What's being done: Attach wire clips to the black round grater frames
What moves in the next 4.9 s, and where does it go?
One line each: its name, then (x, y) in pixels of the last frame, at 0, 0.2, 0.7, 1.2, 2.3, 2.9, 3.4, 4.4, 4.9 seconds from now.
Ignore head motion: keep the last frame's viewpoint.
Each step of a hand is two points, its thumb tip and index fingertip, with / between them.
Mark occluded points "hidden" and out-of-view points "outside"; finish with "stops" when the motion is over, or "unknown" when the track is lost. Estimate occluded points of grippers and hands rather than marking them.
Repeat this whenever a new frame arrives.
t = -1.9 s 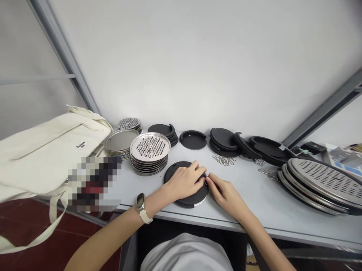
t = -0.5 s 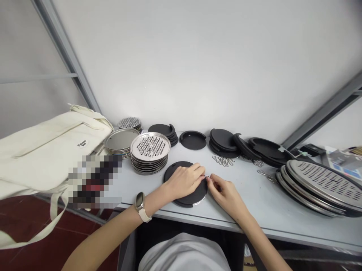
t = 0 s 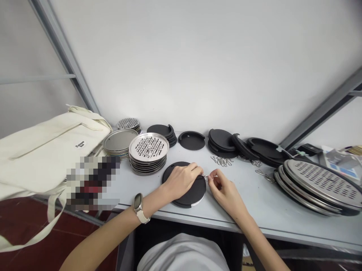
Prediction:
black round grater frame: (184, 184) (184, 184) (184, 185) (184, 184) (191, 187) (191, 187) (191, 187) (186, 188) (186, 189)
left hand: (199, 174)/(202, 175) (200, 175)/(203, 174) (202, 175)/(201, 171) (203, 180)/(199, 177) (205, 179)/(204, 173) (205, 178)/(205, 173) (205, 178)/(204, 173) (201, 184)/(199, 181) (203, 186)/(206, 176)

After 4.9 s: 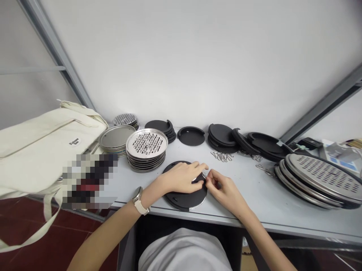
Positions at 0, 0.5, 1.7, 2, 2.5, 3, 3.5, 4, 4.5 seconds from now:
metal wire clip: (205, 176) (205, 176) (206, 175) (205, 175) (205, 176) (205, 176) (206, 178) (207, 179) (210, 183)

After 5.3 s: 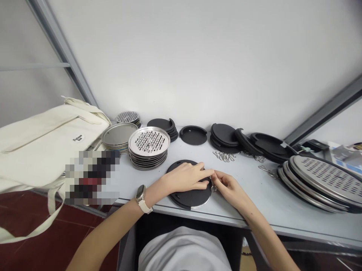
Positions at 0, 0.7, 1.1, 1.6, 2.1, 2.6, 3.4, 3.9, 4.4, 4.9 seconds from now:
metal wire clip: (213, 185) (212, 179) (211, 178) (213, 174) (210, 174) (211, 177) (213, 177) (213, 178) (212, 178) (210, 174)
left hand: (207, 184)/(209, 175) (207, 182)/(208, 174) (207, 182)/(203, 174) (206, 179)/(200, 173) (207, 182)/(205, 175) (207, 182)/(207, 177) (207, 182)/(208, 178) (208, 182)/(209, 178) (208, 182)/(209, 177) (208, 181)/(207, 174)
right hand: (211, 174)/(212, 185) (211, 174)/(219, 185) (211, 175)/(219, 185) (211, 174)/(220, 184) (210, 178)/(218, 187) (211, 180)/(213, 188) (214, 184)/(217, 189) (214, 184)/(216, 189) (214, 183)/(217, 188) (213, 179)/(216, 184)

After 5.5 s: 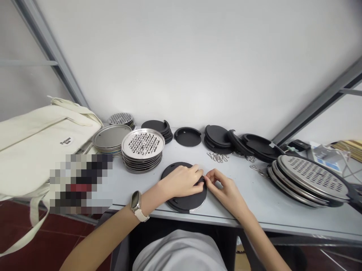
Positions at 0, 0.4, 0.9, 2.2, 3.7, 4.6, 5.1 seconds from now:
right hand: (206, 178)/(208, 182) (207, 179)/(210, 184) (207, 180)/(212, 187) (207, 179)/(212, 188) (207, 183)/(215, 191) (209, 181)/(217, 189) (208, 179)/(214, 188)

